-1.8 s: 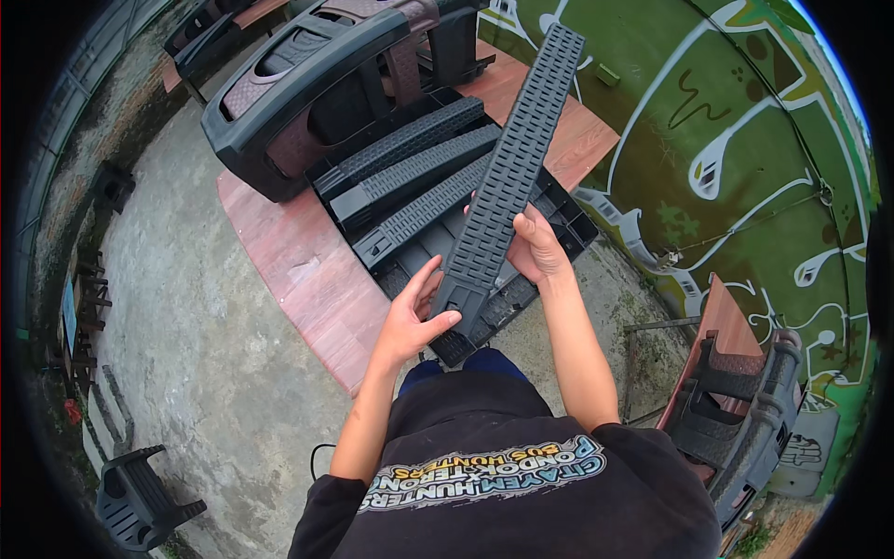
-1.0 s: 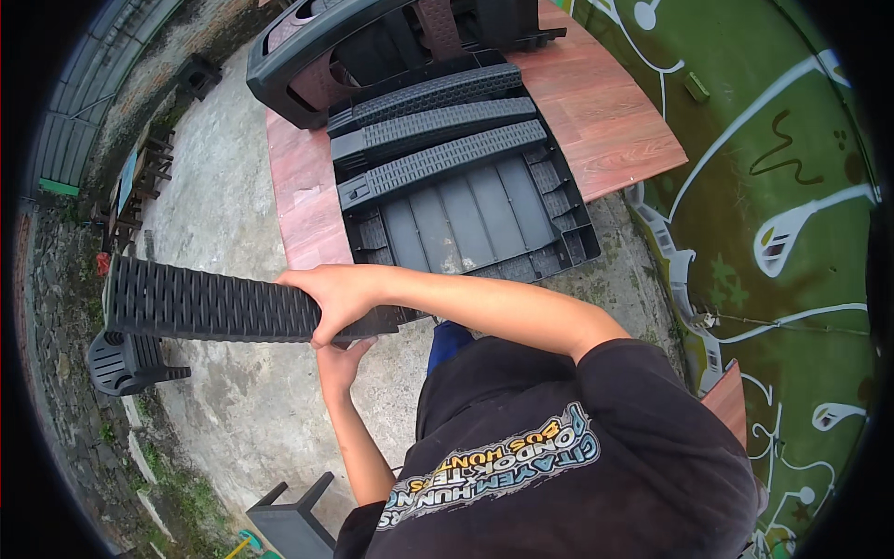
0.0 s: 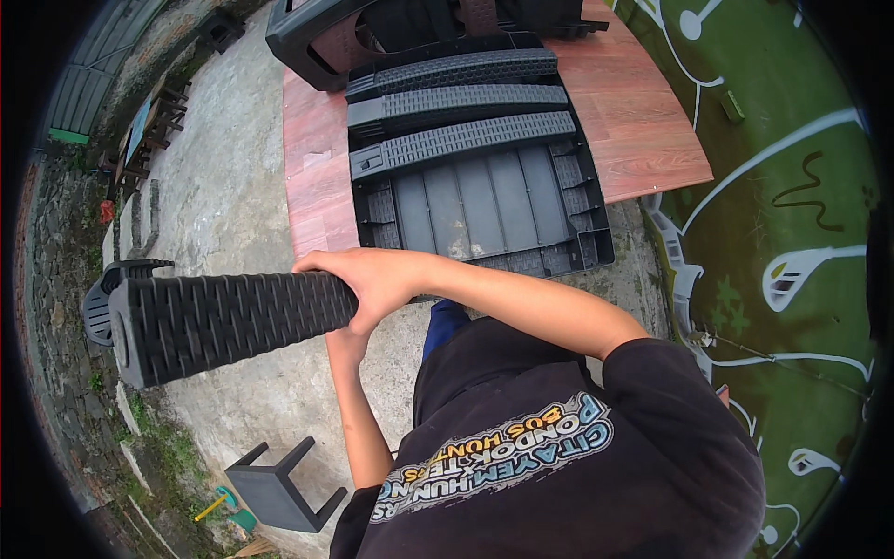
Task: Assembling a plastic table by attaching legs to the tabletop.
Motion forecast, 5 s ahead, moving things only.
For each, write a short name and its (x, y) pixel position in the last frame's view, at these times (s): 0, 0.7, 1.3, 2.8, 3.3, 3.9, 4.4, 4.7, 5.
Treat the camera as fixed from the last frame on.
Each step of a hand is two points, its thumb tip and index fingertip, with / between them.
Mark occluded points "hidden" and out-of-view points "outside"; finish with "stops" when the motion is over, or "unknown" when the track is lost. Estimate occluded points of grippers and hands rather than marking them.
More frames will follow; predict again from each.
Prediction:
black woven-pattern table leg: (251, 319) (264, 340) (272, 318) (286, 301) (299, 306) stops
left hand: (370, 310)/(357, 303) (376, 311)/(360, 301) (392, 318)/(375, 303) (403, 294)/(382, 281) (403, 297)/(383, 287) (399, 300)/(373, 286) (401, 297)/(377, 286) (403, 296)/(379, 285) (402, 297)/(388, 291)
right hand: (357, 326)/(296, 268) (361, 337)/(305, 282) (370, 325)/(316, 276) (381, 321)/(361, 263) (568, 555)/(491, 539) outside (534, 412)/(452, 439) (532, 389)/(453, 413) (482, 173)/(483, 178)

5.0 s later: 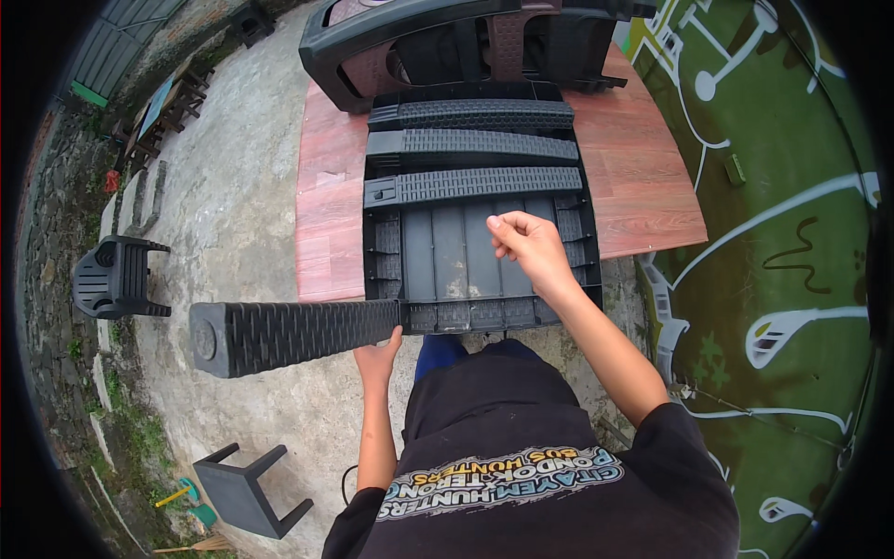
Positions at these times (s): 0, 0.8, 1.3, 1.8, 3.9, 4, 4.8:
black woven-pattern table leg: (472, 183) (506, 192) (708, 249) (723, 305) (683, 301) stops
left hand: (398, 328)/(384, 320) (403, 331)/(384, 325) (602, 295)/(570, 242) (603, 332)/(605, 284) (549, 328)/(543, 325) stops
right hand: (493, 225)/(492, 229) (570, 210)/(560, 171) (752, 260)/(743, 219) (805, 323)/(803, 259) (777, 347)/(783, 199) unknown

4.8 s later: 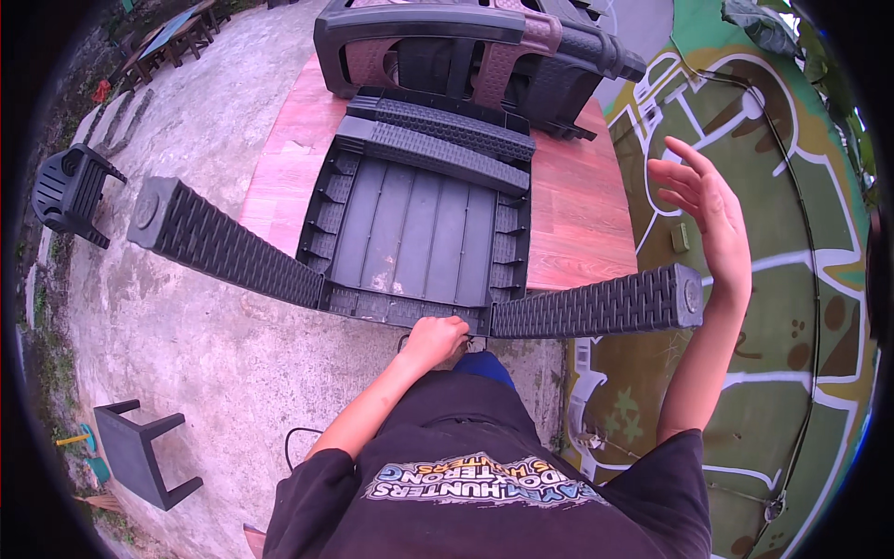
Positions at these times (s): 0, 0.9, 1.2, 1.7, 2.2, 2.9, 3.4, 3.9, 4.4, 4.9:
black plastic tabletop: (415, 224) (378, 241) (394, 241) (432, 226) (438, 228) (444, 218) stops
black woven-pattern table leg: (226, 249) (182, 226) (197, 184) (309, 63) (323, 58) (356, 50) stops
black woven-pattern table leg: (598, 306) (378, 435) (347, 449) (249, 325) (221, 295) (257, 260) stops
black woven-pattern table leg: (441, 126) (432, 150) (465, 174) (524, 207) (567, 216) (641, 283) (707, 318) (708, 299) (694, 284) (677, 278)
black woven-pattern table leg: (434, 152) (418, 181) (443, 196) (491, 207) stops
left hand: (464, 339)/(459, 334) (352, 365)/(346, 352) (321, 358)/(310, 349) (302, 258)/(308, 246) (279, 301)/(287, 302) (589, 300)/(629, 254) (644, 346)/(678, 314) (652, 329)/(661, 279) (640, 315)/(649, 265) (636, 317)/(642, 265)
right hand: (703, 171)/(664, 144) (492, 207)/(501, 175) (512, 249)/(528, 220) (524, 302)/(555, 289) (600, 282)/(581, 285) (701, 398)/(707, 351) (767, 411)/(789, 376) (777, 337)/(780, 284) (762, 308)/(776, 254) (743, 309)/(767, 237)

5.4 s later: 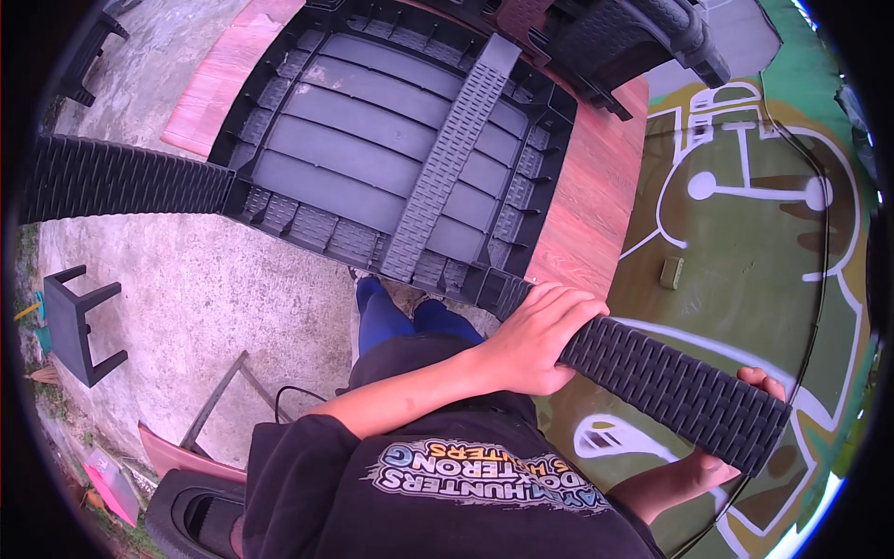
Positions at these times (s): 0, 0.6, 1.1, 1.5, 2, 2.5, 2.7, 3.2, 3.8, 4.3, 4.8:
black woven-pattern table leg: (636, 366) (616, 363) (639, 373) (659, 380) (659, 380) (659, 380) (619, 370) (617, 365) (619, 364) (616, 365) (608, 357)
black woven-pattern table leg: (450, 157) (450, 157) (450, 157) (507, 131) outside (645, 26) (638, 38) (643, 41) (713, 113) (679, 78) (671, 80)
left hand: (567, 361)/(601, 310) (535, 340)/(565, 293) (431, 253)/(407, 192) (429, 253)/(413, 188) (605, 273)/(693, 208) (346, 255)/(285, 249) (371, 257)/(315, 243) (364, 263)/(317, 241) (371, 266)/(318, 248) stops
right hand: (699, 466)/(776, 380) (632, 435)/(711, 347) (687, 405)/(691, 318) (616, 287)/(627, 240) (636, 103)/(670, 61) (620, 77)/(637, 45) (609, 87)/(627, 55) (617, 78)/(630, 49) (722, 147)/(711, 69) (655, 68)/(670, 78) (630, 69)/(676, 101)

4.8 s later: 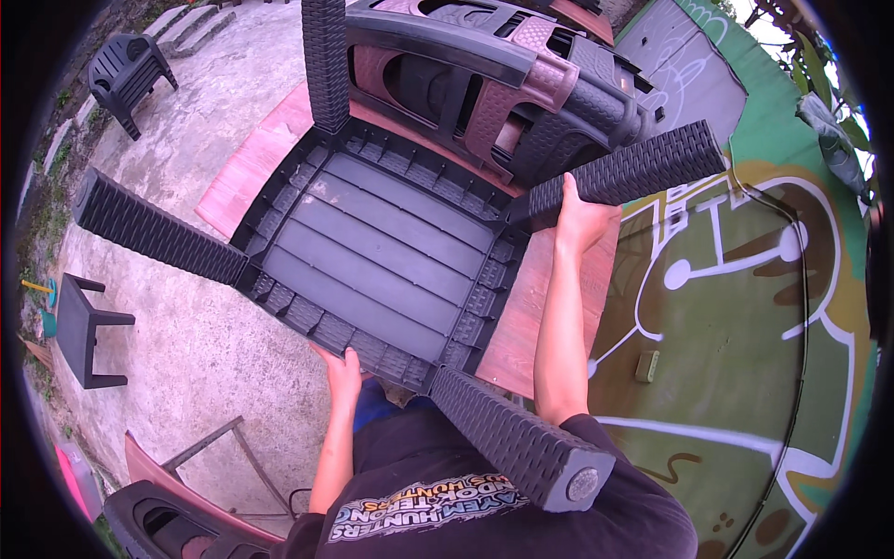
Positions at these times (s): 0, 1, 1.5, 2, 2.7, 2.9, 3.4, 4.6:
black woven-pattern table leg: (326, 59) (325, 65) (326, 75) (330, 82) (331, 73) (334, 69) (332, 67) (289, 59)
black woven-pattern table leg: (161, 231) (161, 235) (161, 232) (162, 234) (166, 235) (168, 233) (165, 234) (146, 251)
black woven-pattern table leg: (517, 436) (519, 436) (517, 438) (514, 445) (507, 447) (508, 443) (507, 448) (530, 377)
black woven-pattern table leg: (617, 176) (621, 166) (610, 163) (574, 125) (593, 167) (585, 146) (583, 147) (568, 130)
right hand: (567, 177)/(618, 197) (571, 176)/(612, 179) (600, 201)/(595, 154) (586, 171)/(553, 128) (591, 192)/(559, 155) (585, 177)/(563, 140) (576, 168)/(586, 149) (507, 278)/(505, 247)

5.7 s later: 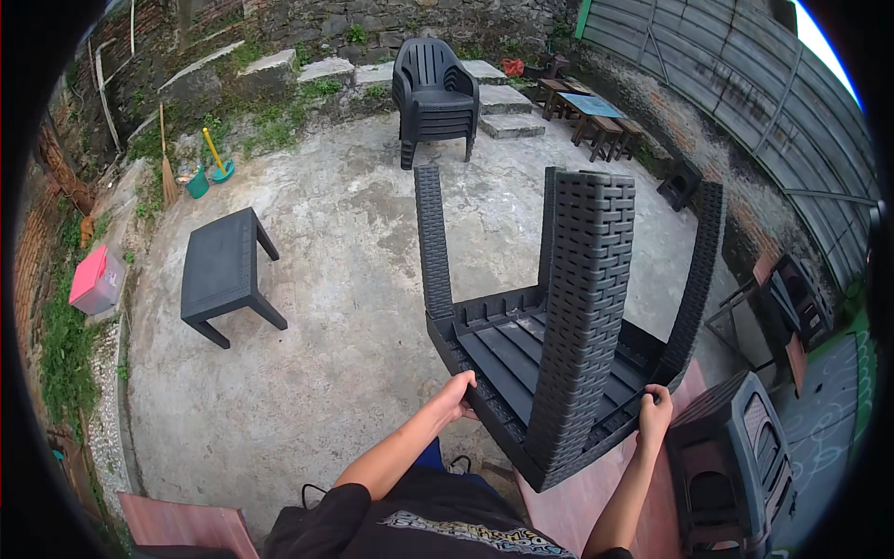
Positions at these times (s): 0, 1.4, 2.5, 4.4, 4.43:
black plastic tabletop: (538, 370) (498, 207) (467, 172) (493, 169) (493, 169)
black woven-pattern table leg: (580, 319) (456, 210) hidden hidden hidden
black woven-pattern table leg: (700, 279) (517, 181) hidden hidden hidden
left hand: (476, 383)/(486, 387) (458, 261)/(466, 275) (431, 172)/(428, 182) (539, 262)/(542, 263) (547, 261)/(550, 262)
right hand: (648, 399)/(650, 386) (510, 187)/(521, 193) (492, 249)/(485, 267) (568, 365)/(564, 372) (579, 365)/(575, 372)

